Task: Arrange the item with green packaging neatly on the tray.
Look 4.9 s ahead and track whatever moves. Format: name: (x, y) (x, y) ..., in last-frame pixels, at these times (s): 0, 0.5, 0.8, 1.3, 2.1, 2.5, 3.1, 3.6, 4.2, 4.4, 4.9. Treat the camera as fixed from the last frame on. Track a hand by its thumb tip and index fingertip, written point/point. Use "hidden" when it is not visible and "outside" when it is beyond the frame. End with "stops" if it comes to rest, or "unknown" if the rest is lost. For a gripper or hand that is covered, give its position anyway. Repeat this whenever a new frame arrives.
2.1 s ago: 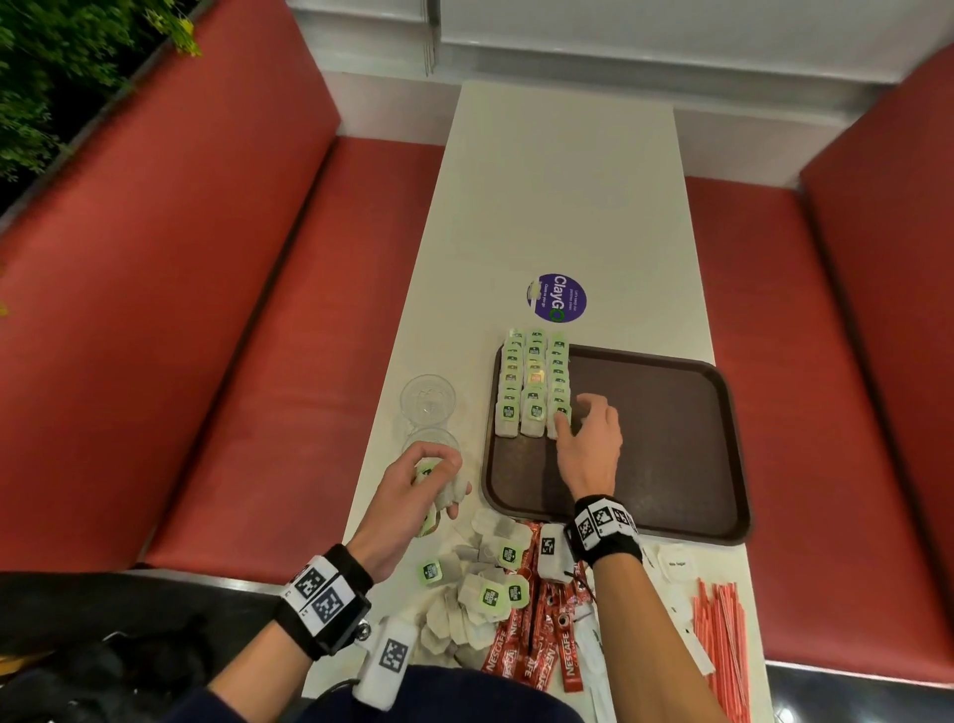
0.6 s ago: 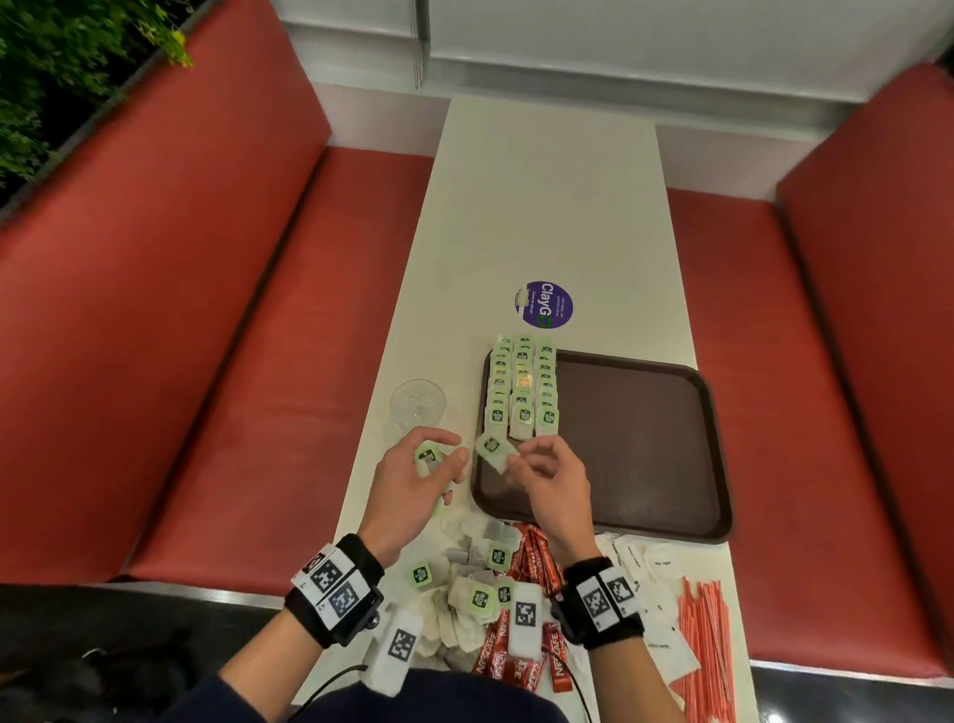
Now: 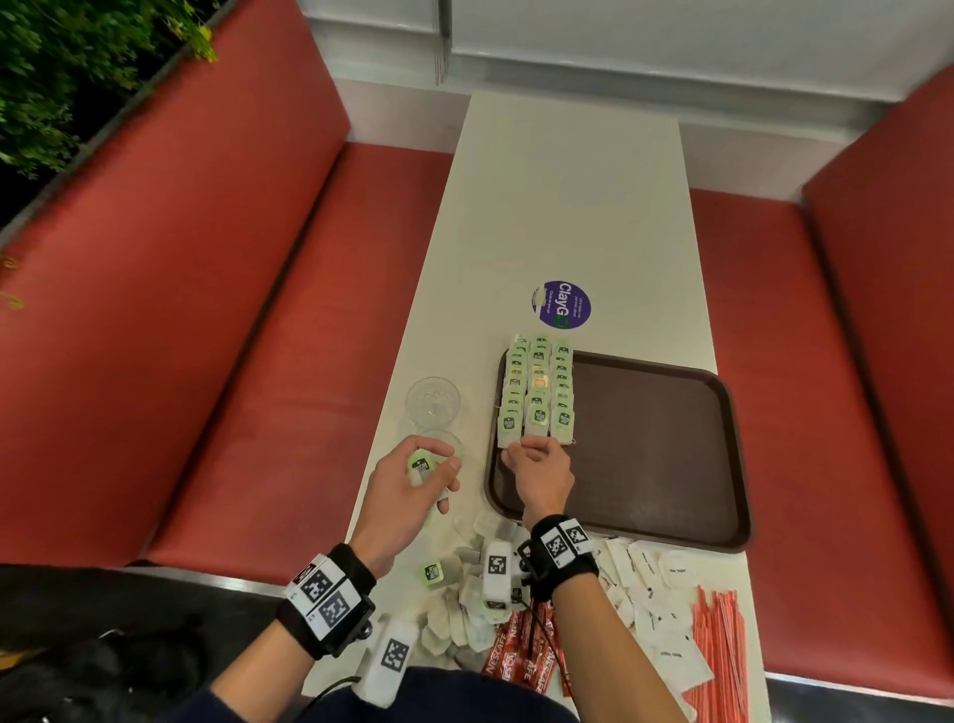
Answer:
green-lidded creamer cup: (422, 467) (416, 471) (418, 465) (442, 458) (498, 454) (559, 428) (534, 431) stops
green-lidded creamer cup: hidden hidden hidden hidden (448, 459) (438, 461) (422, 472) (446, 468) (552, 420) (570, 450) (563, 434)
left hand: (455, 459)/(451, 456) (452, 462)/(447, 459) (441, 451)/(447, 459) (424, 424)/(450, 436) (481, 446)/(479, 456) (453, 467)/(461, 456) (441, 481)/(445, 458) (470, 477)/(459, 447) (468, 485)/(467, 477) (469, 488)/(473, 475) (473, 491)/(463, 462)
right hand: (515, 447)/(523, 442) (518, 450)/(521, 450) (514, 449)/(521, 448) (422, 495)/(439, 497) (503, 458)/(508, 448) (560, 421)/(556, 417) (548, 422)/(543, 414) (468, 427)/(472, 433) (555, 417)/(559, 415) (572, 443)/(572, 439) (566, 428)/(567, 413)

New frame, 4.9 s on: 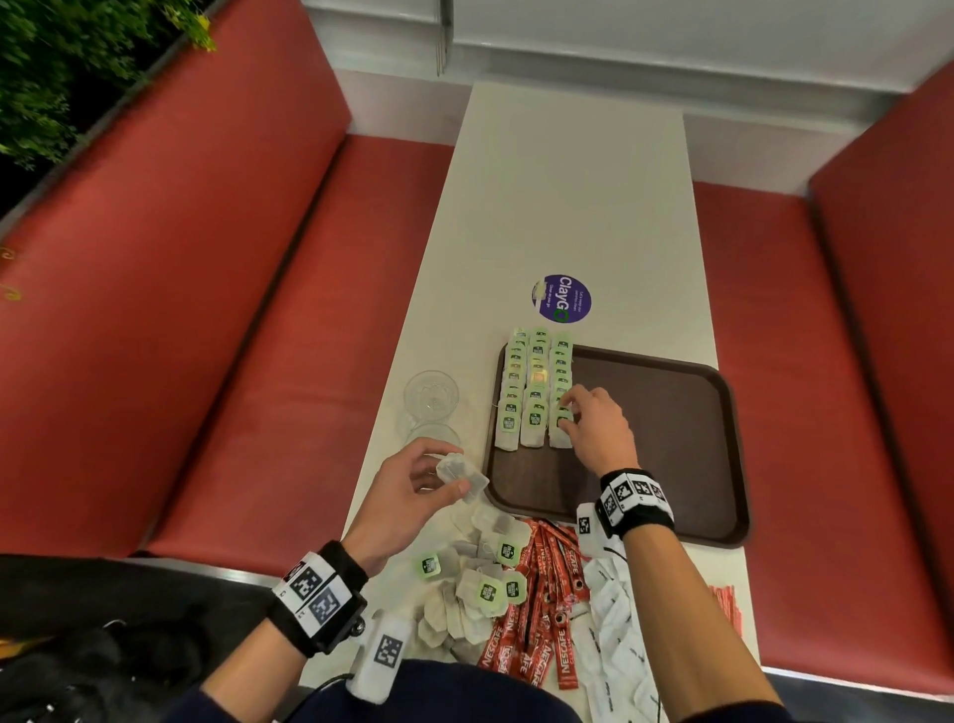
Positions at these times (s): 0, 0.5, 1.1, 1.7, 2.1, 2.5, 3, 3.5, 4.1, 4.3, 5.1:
green-lidded creamer cup: (462, 476) (460, 476) (462, 476) (478, 468) (480, 450) (491, 466) (508, 445) (504, 440) stops
handful of green-lidded creamer cups: (473, 589) (473, 589) (473, 589) (473, 589) (473, 589) (473, 589) (473, 589) (473, 589) (429, 600) (424, 592) (427, 570)
left hand: (470, 485)/(460, 455) (468, 485)/(457, 456) (467, 485)/(453, 459) (480, 479)/(464, 451) (476, 467)/(483, 453) (480, 480)/(482, 460) (405, 473)/(413, 465) (397, 493)/(400, 488) (414, 601)/(413, 591) (427, 644)/(423, 588) (411, 607)/(402, 588)
right hand: (565, 423)/(566, 408) (507, 451)/(513, 432) (544, 429)/(560, 413) (484, 461)/(493, 460) (514, 430)/(492, 445) (494, 457)/(497, 453) (519, 438)/(513, 435) (496, 445)/(499, 442) (451, 617)/(430, 577) (454, 590)/(439, 544) (456, 569)/(457, 557)

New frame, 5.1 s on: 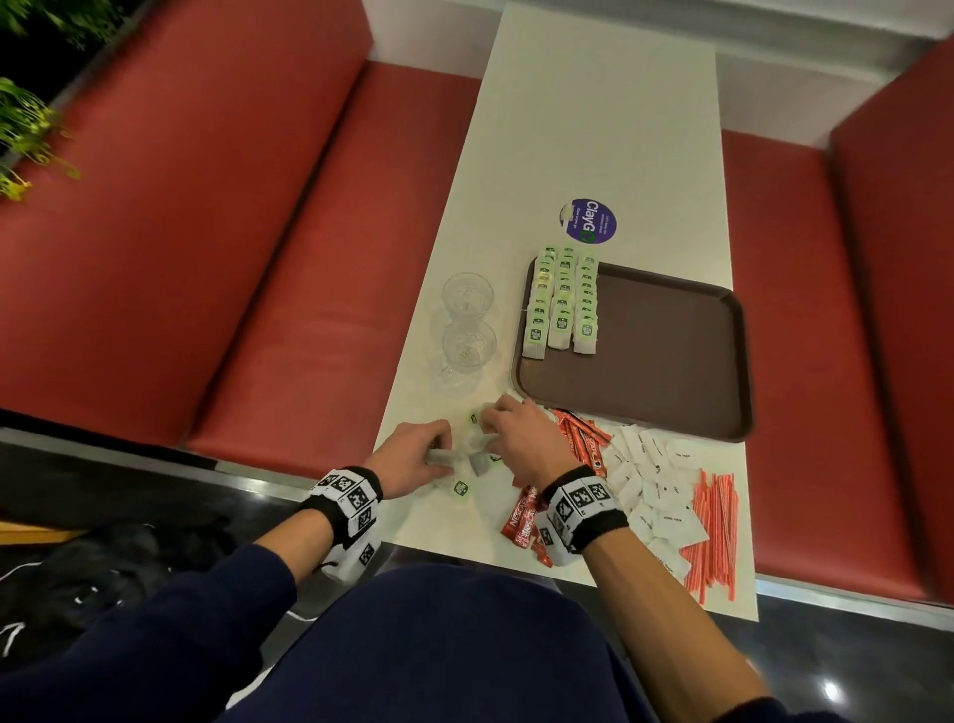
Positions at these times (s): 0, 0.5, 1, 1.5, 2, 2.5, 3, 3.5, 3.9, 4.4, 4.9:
handful of green-lidded creamer cups: (464, 443) (477, 416) (484, 393) (490, 412) (485, 416) (474, 399) (499, 385) (498, 372) (499, 369) (518, 381) (531, 373)
green-lidded creamer cup: hidden hidden hidden hidden hidden (510, 390) (545, 371) (569, 350) (561, 337) stops
green-lidded creamer cup: hidden hidden hidden hidden hidden (481, 431) (511, 415) (511, 405) (513, 402) (526, 407) (538, 401)
left hand: (449, 472)/(442, 455) (477, 443)/(478, 408) (506, 377)/(522, 383) (498, 390)/(506, 402) (505, 413)/(509, 413) (504, 391)/(497, 423) (535, 375)/(532, 389) (528, 367)/(534, 371) (529, 364)/(529, 371) (556, 364)/(524, 389) (553, 364)/(552, 365)
right hand: (490, 442)/(490, 433) (499, 419)/(511, 411) (480, 409)/(501, 377) (529, 414)/(535, 388) (505, 405)/(518, 409) (507, 398)/(522, 386) (554, 366)/(556, 360) (570, 345)/(572, 343) (567, 327)/(569, 327) (530, 332)/(538, 333) (565, 320)/(575, 326)

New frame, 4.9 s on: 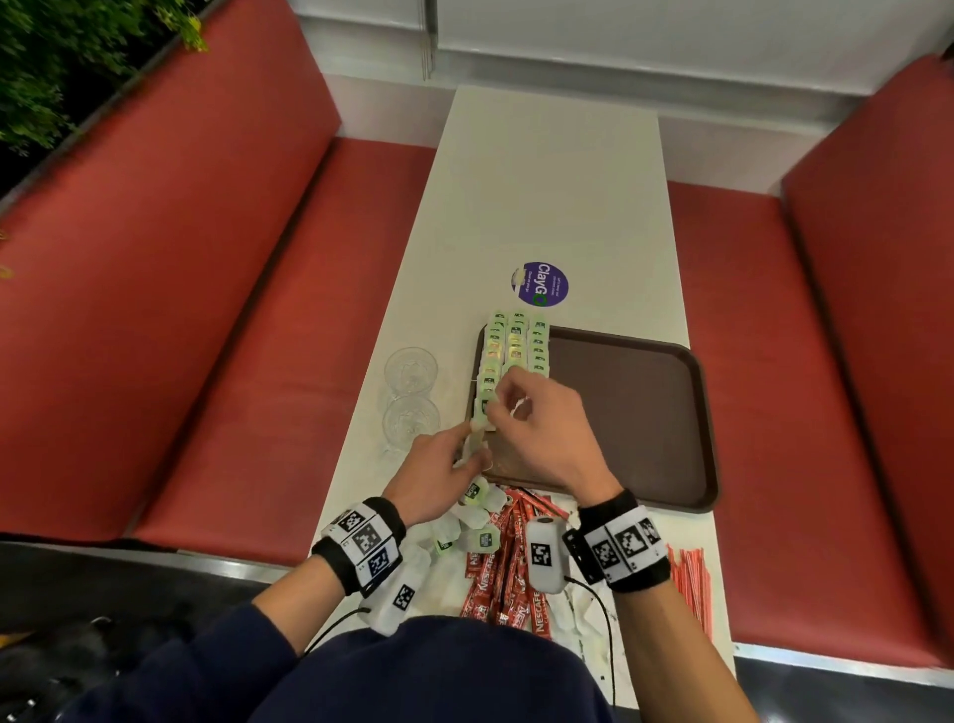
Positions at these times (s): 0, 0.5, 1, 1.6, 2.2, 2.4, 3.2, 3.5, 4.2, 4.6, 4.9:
handful of green-lidded creamer cups: (468, 458) (448, 457) (443, 456) (448, 454) (461, 452) (455, 453) (432, 457) (429, 457) (427, 428) (427, 416) (429, 429)
green-lidded creamer cup: (484, 419) (546, 423) (537, 417) (535, 414) (536, 408) (536, 405) hidden hidden hidden hidden hidden
green-lidded creamer cup: (474, 490) (452, 489) (448, 488) (454, 485) hidden hidden (444, 477) (440, 476) (442, 453) (457, 437) (501, 394)
left hand: (488, 449)/(488, 450) (466, 446)/(462, 455) (461, 444)/(457, 453) (467, 442)/(462, 449) (484, 459)/(485, 453) (465, 462)/(483, 436) (447, 440)/(443, 436) (442, 441)/(437, 434) (442, 420)/(435, 415) (444, 408)/(439, 400) (446, 419)/(444, 414)
right hand: (492, 406)/(502, 412) (547, 415)/(551, 413) (542, 409)/(552, 399) (531, 412)/(551, 399) (455, 433)/(463, 417) (449, 432)/(466, 437) (496, 420)/(488, 415) (492, 409)/(488, 402) (461, 382)/(472, 396) (458, 433)/(464, 421) (507, 389)/(506, 386)

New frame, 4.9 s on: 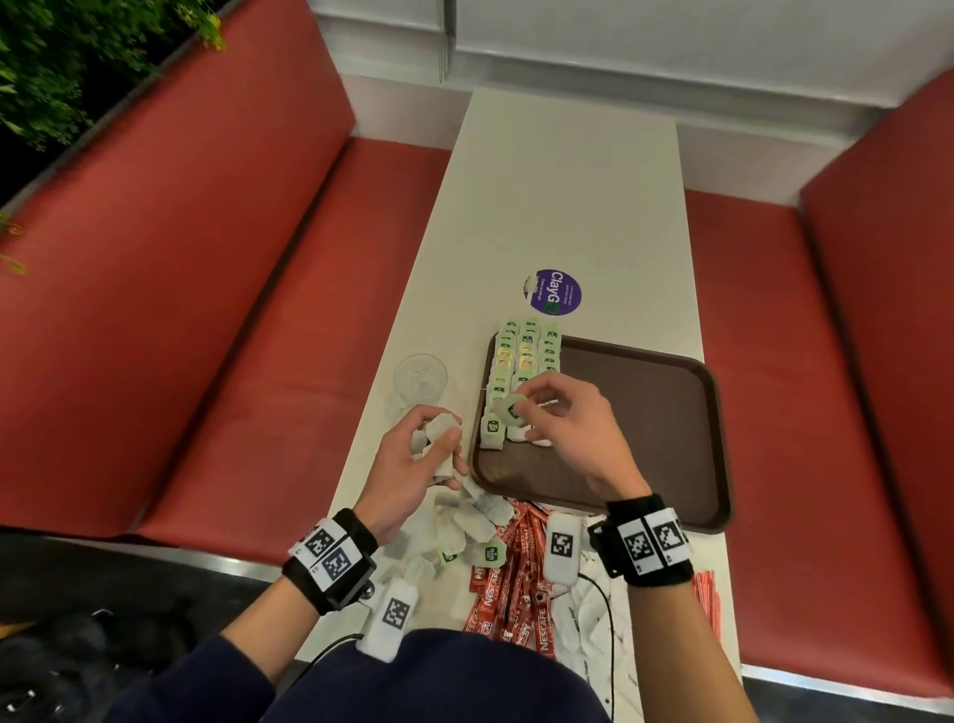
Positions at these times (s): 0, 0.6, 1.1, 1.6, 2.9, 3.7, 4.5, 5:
handful of green-lidded creamer cups: (438, 441) (457, 449) (440, 454) (427, 454) (444, 449) (460, 442) (434, 455) (436, 453)
green-lidded creamer cup: (513, 408) (492, 428) (540, 430) (518, 432) hidden hidden (519, 430) (519, 430)
green-lidded creamer cup: hidden hidden hidden hidden (477, 441) (506, 427) (551, 445) (545, 435)
left hand: (456, 431)/(454, 426) (485, 436)/(479, 435) (461, 443)/(460, 439) (449, 445)/(448, 441) (466, 443)/(468, 434) (496, 444)/(492, 431) (455, 437)/(453, 434) (457, 441)/(455, 435)
right hand: (520, 403)/(519, 400) (505, 414)/(506, 412) (543, 423)/(539, 421) (528, 424)/(520, 418) (497, 442)/(496, 441) (509, 428)/(514, 422) (553, 437)/(551, 433) (548, 429)/(551, 413)

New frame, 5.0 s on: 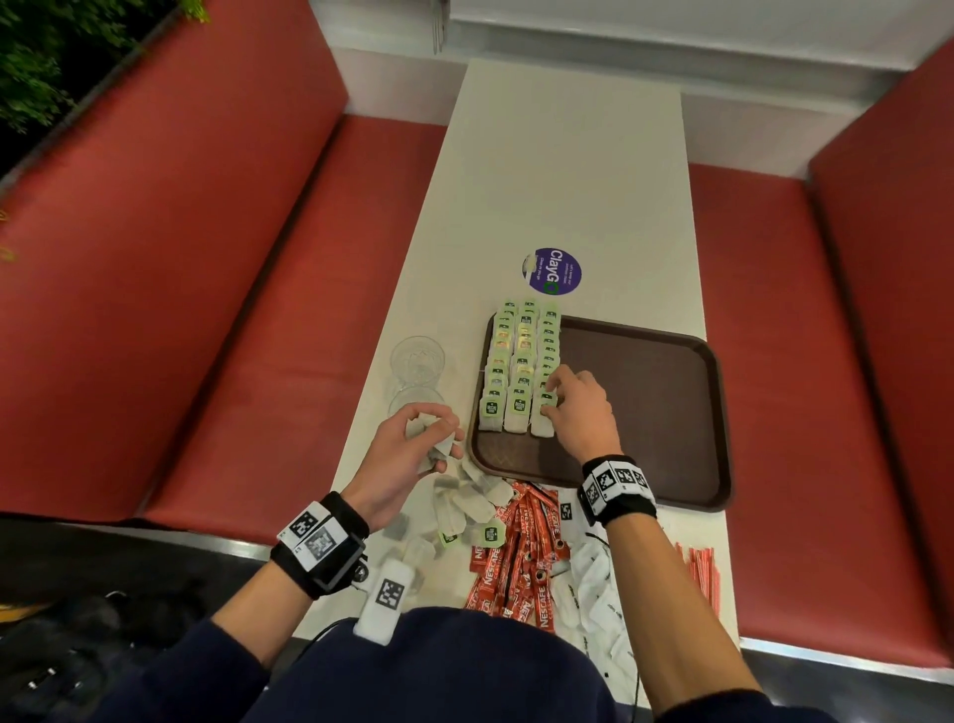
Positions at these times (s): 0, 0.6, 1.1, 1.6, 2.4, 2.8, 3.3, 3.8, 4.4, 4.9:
handful of green-lidded creamer cups: (432, 435) (446, 435) (445, 438) (437, 421) (433, 440) (430, 436) (427, 427) (437, 428) (439, 438) (463, 439)
green-lidded creamer cup: hidden (470, 426) (480, 423) (478, 419) (491, 434) (491, 422) hidden hidden hidden hidden
green-lidded creamer cup: hidden hidden hidden hidden hidden hidden (448, 427) (463, 435) (493, 428) (487, 419)
left hand: (453, 423)/(452, 418) (467, 429)/(472, 401) (468, 409)/(473, 412) (478, 425)/(463, 403) (444, 450)/(450, 415) (436, 457)/(446, 413) (460, 434)/(449, 407) (479, 463)/(463, 412) (473, 435)/(477, 430) (496, 442)/(499, 422)
right hand: (547, 410)/(550, 393) (504, 396)/(500, 396) (477, 430)/(479, 411) (496, 399)/(492, 409) (497, 428)/(496, 422) (491, 413)/(494, 403) (463, 408)/(473, 405) (444, 443)/(460, 433) (505, 424)/(495, 405) (484, 415)/(487, 413)

